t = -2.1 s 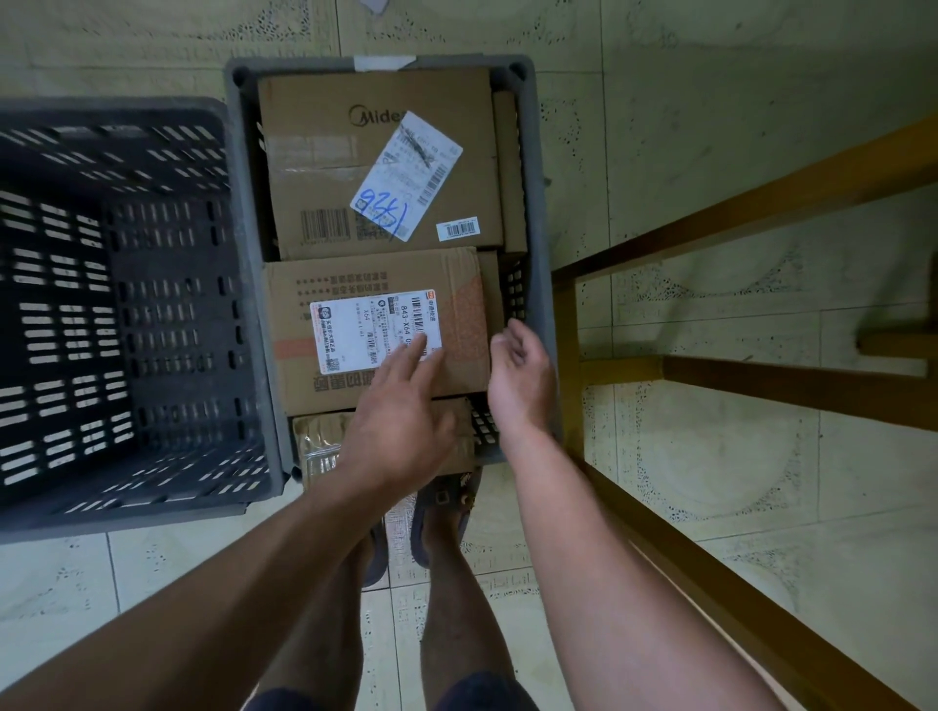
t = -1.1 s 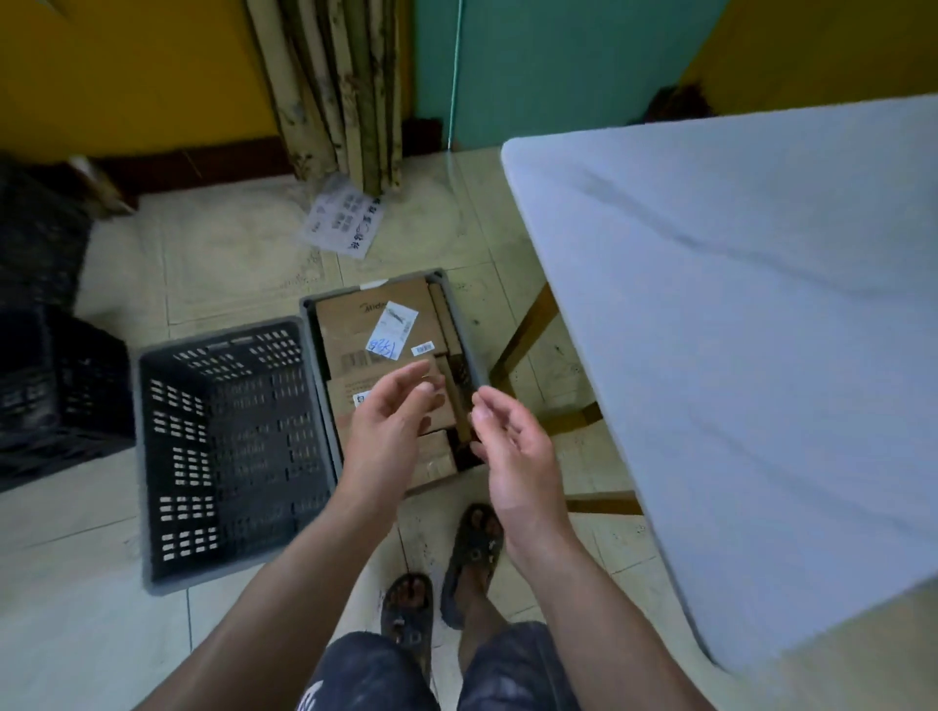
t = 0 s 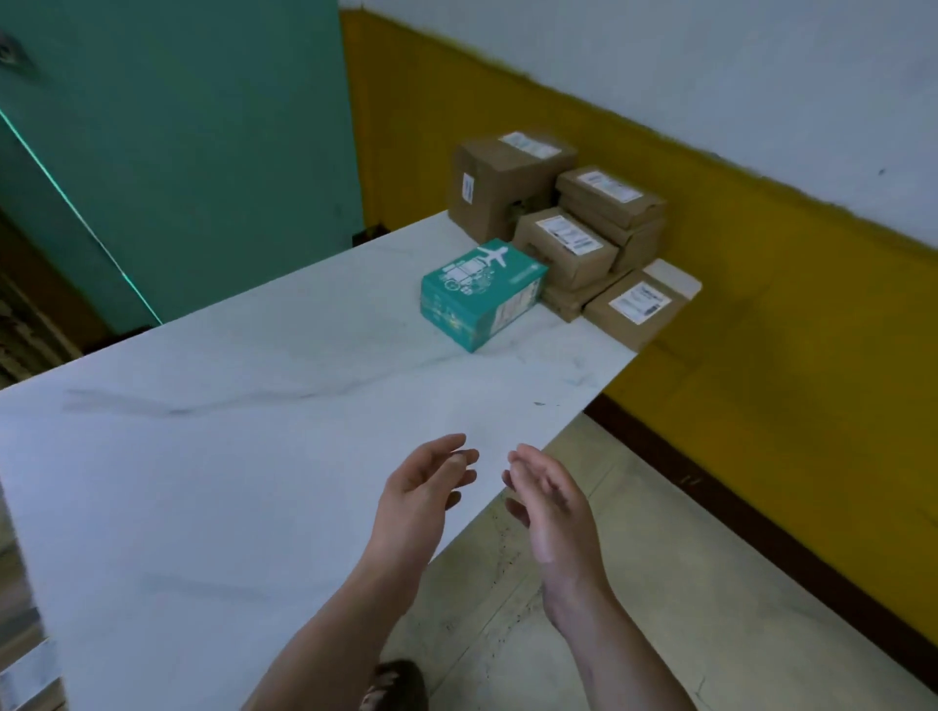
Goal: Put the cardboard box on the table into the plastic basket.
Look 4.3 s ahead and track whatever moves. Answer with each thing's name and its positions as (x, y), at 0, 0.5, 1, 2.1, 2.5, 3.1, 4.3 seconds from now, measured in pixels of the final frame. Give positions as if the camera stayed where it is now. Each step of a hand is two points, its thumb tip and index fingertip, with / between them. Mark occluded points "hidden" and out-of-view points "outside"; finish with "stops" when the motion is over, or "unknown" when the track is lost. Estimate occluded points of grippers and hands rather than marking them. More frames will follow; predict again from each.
flat brown cardboard box with white label: (636, 308) (636, 308) (636, 308) (661, 301) (625, 279) (492, 254) (466, 214)
left hand: (458, 460)/(469, 438) (563, 314)/(573, 304) (603, 300)/(608, 294) (632, 289)/(611, 290) (612, 264)/(597, 261) (472, 250)/(462, 243) (446, 175)/(416, 172)
right hand: (513, 460)/(513, 441) (594, 318)/(592, 313) (655, 316)/(659, 317) (676, 319)/(671, 312) (655, 296)/(644, 291) (520, 240)/(525, 212) (505, 195)/(496, 156)

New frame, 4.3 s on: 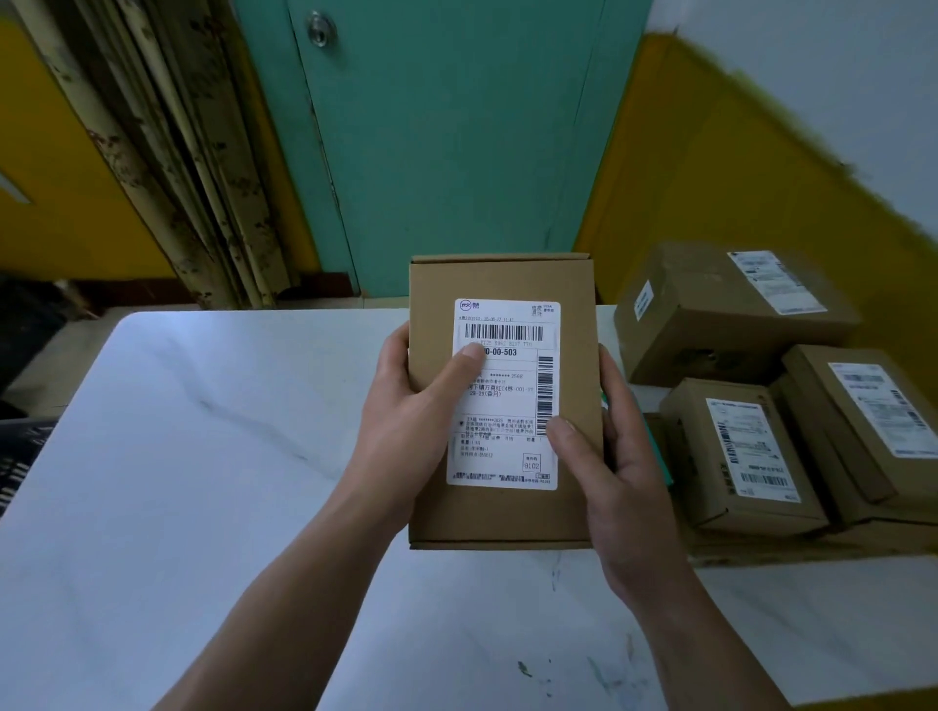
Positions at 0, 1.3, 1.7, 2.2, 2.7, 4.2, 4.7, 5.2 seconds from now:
flat brown cardboard box with white label: (503, 400) (506, 393) (507, 387) (514, 381) (505, 377) (368, 457) (282, 660) outside
left hand: (475, 347)/(451, 316) (476, 368)/(447, 304) (478, 367)/(433, 302) (483, 378)/(434, 301) (473, 387)/(426, 304) (317, 489)/(274, 403) outside/(132, 642) outside
right hand: (553, 424)/(587, 345) (556, 409)/(585, 338) (555, 405)/(586, 334) (560, 400)/(590, 335) (538, 408)/(575, 332) (388, 484)/(428, 411) (324, 686)/(361, 576) outside/(23, 687)

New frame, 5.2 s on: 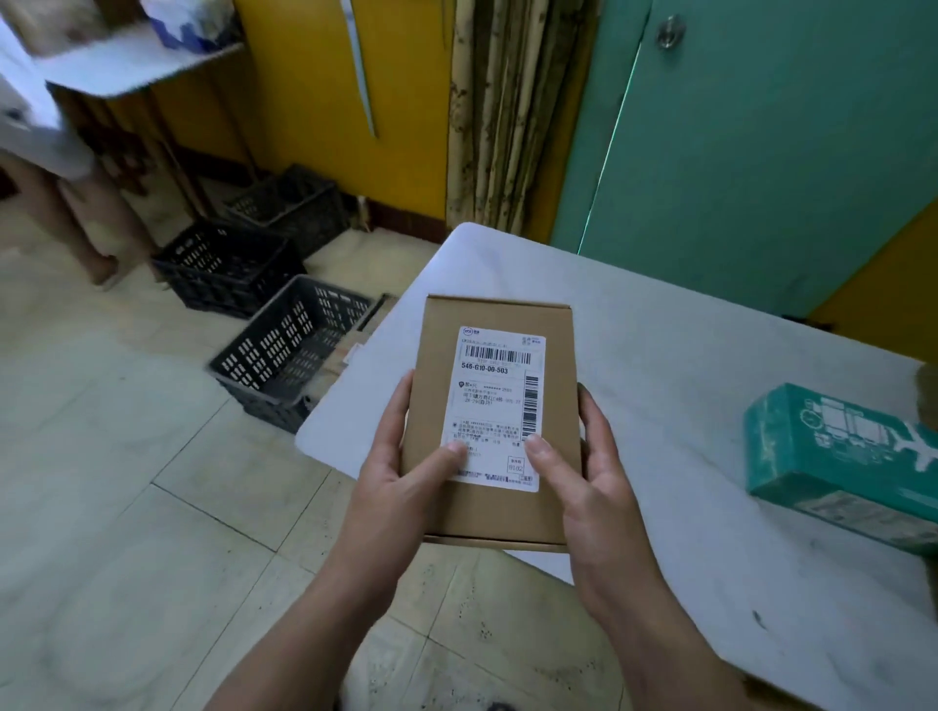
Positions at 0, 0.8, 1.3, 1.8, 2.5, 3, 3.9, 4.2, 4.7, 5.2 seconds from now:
flat brown cardboard box with white label: (492, 419) (244, 315) (282, 263) (338, 289) (421, 370) (423, 397) (426, 401) (426, 399) stops
left hand: (457, 444)/(424, 367) (175, 312)/(158, 263) (243, 243)/(241, 221) (304, 266)/(311, 256) (362, 373)/(379, 355) (364, 386)/(385, 370) (366, 391)/(384, 370) (365, 392)/(383, 371) (364, 392)/(384, 371) (374, 364)/(381, 357)
right hand: (529, 439)/(558, 378) (227, 307)/(266, 274) (272, 249)/(301, 222) (327, 277)/(347, 276) (404, 366)/(420, 360) (408, 387)/(428, 386) (409, 392)/(426, 393) (411, 391)/(426, 392) (409, 393)/(423, 391) (393, 371)/(405, 370)

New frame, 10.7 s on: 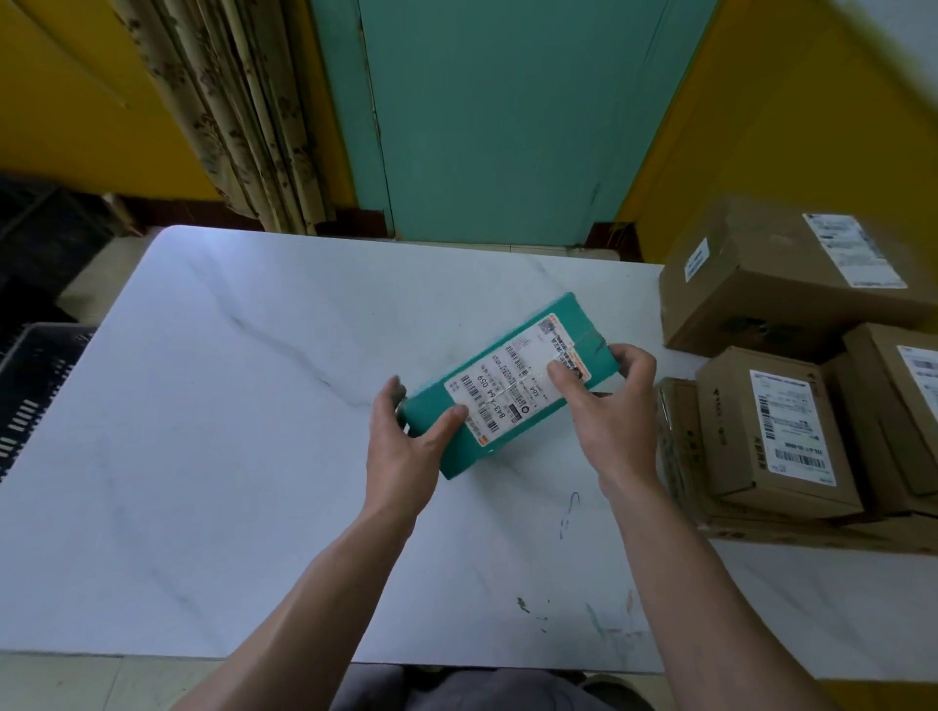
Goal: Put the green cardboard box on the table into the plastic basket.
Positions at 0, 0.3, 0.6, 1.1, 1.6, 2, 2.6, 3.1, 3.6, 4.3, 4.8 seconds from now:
green cardboard box with airplane print: (507, 384) (519, 389) (521, 389) (503, 394) (504, 419) (512, 415) (539, 386) (542, 380) (541, 371) (532, 360) (518, 360)
left hand: (457, 405)/(401, 374) (470, 386)/(437, 381) (470, 368)/(456, 350) (492, 332)/(437, 295) (487, 389)/(464, 344) (489, 390)/(472, 340) (517, 371)/(502, 302) (526, 372)/(501, 287) (519, 364)/(500, 329) (508, 381)/(487, 302) (486, 381)/(466, 327)
right hand: (557, 364)/(602, 355) (577, 394)/(615, 389) (573, 398)/(632, 369) (534, 389)/(534, 394) (519, 403)/(522, 378) (532, 396)/(543, 367) (578, 355)/(583, 344) (579, 365)/(587, 333) (569, 363)/(600, 330) (558, 355)/(577, 315) (543, 361)/(561, 316)

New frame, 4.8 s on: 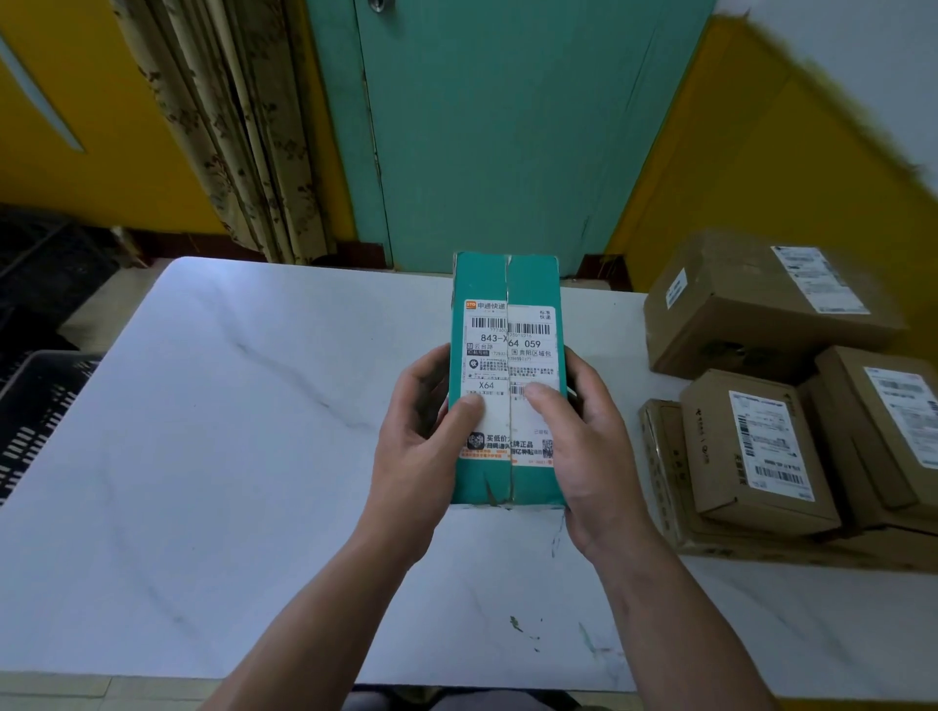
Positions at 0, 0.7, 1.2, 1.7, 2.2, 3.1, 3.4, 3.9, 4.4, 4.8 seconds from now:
green cardboard box with airplane print: (507, 380) (461, 383) (433, 396) (446, 422) (463, 475) (103, 562) outside outside outside outside
left hand: (475, 395)/(457, 346) (429, 391)/(415, 338) (405, 423)/(392, 348) (397, 441)/(390, 395) (404, 496)/(404, 478) outside outside outside outside outside
right hand: (528, 377)/(543, 336) (470, 402)/(488, 347) (437, 450)/(453, 357) (444, 467)/(476, 385) (468, 527)/(501, 441) (179, 462)/(185, 471) outside outside outside outside

